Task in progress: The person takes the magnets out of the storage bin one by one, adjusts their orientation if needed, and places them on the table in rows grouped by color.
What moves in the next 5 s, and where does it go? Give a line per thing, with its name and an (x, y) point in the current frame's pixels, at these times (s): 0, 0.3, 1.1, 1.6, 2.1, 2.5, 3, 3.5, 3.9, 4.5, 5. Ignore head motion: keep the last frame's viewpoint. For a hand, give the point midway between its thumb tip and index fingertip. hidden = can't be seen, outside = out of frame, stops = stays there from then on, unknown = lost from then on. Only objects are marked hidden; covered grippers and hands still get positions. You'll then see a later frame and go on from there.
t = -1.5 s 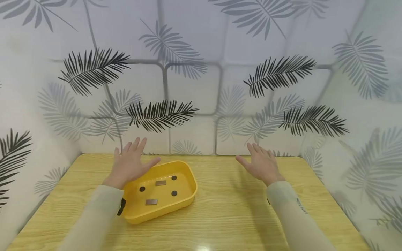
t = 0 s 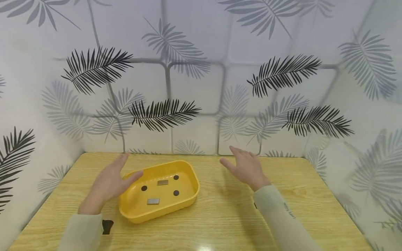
yellow plastic storage bin: (160, 191) (160, 191) (160, 191) (160, 191) (160, 191) (160, 191) (159, 191) (162, 191) (166, 190) (171, 191) (177, 190)
left hand: (142, 159) (141, 161) (138, 168) (136, 172) (137, 175) (136, 178) (133, 180) (137, 180) (140, 179) (145, 178) (152, 177)
right hand: (225, 150) (222, 152) (213, 157) (206, 161) (199, 166) (196, 169) (195, 170) (198, 171) (201, 171) (206, 172) (212, 174)

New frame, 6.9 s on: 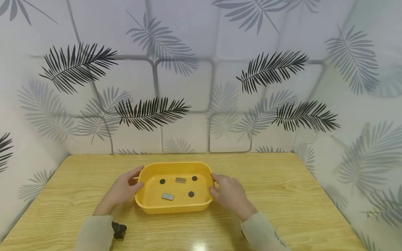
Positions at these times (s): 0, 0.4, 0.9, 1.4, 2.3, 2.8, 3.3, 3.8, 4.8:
left hand: (150, 171) (148, 169) (148, 171) (148, 173) (147, 174) (145, 174) stops
right hand: (211, 177) (210, 171) (201, 169) (190, 173) (171, 186) (167, 188) (166, 191) stops

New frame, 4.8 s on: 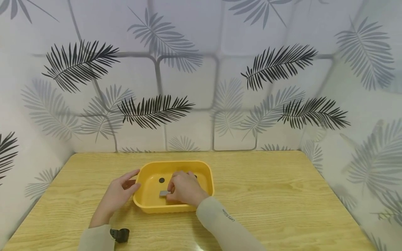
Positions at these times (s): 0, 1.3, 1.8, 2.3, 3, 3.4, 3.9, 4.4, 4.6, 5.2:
silver rectangular magnet: (165, 194) (179, 177) (195, 171) (206, 170) (223, 170) (223, 173) (221, 179) stops
right hand: (173, 190) (185, 174) (200, 170) (210, 168) (225, 168) (226, 170) (224, 175) stops

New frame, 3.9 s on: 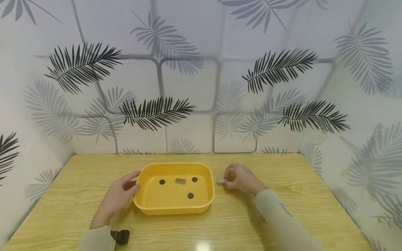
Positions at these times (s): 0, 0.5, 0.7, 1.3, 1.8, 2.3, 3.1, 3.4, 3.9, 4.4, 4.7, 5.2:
right hand: (225, 177) (224, 179) (225, 178) (225, 178) (224, 176) (218, 166) (205, 164) (200, 166) (191, 170) (183, 175) (181, 177) (180, 180)

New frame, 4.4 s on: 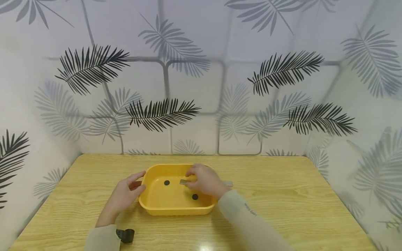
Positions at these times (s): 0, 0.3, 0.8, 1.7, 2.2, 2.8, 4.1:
silver rectangular magnet: (185, 183) (185, 183) (184, 183) (177, 188) (177, 189) (175, 191) (176, 185)
right hand: (188, 176) (185, 178) (185, 181) (183, 184) (181, 185) (181, 188) (183, 182)

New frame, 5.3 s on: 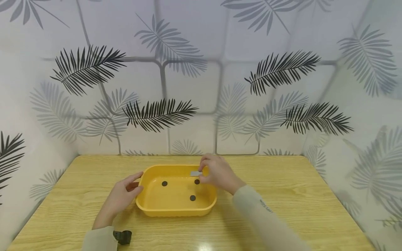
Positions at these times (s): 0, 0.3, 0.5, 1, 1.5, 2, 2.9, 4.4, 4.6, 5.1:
silver rectangular magnet: (225, 183) (225, 183) (225, 183) (225, 183) (236, 184) (242, 183) (253, 182) (243, 185) (240, 184) (240, 184)
silver rectangular magnet: (197, 174) (208, 171) (214, 171) (230, 174) (240, 180) (245, 180) (254, 180) (244, 183) (241, 182) (240, 183)
right hand: (202, 171) (212, 169) (218, 169) (232, 171) (242, 177) (250, 176) (251, 175) (241, 180) (239, 179) (237, 181)

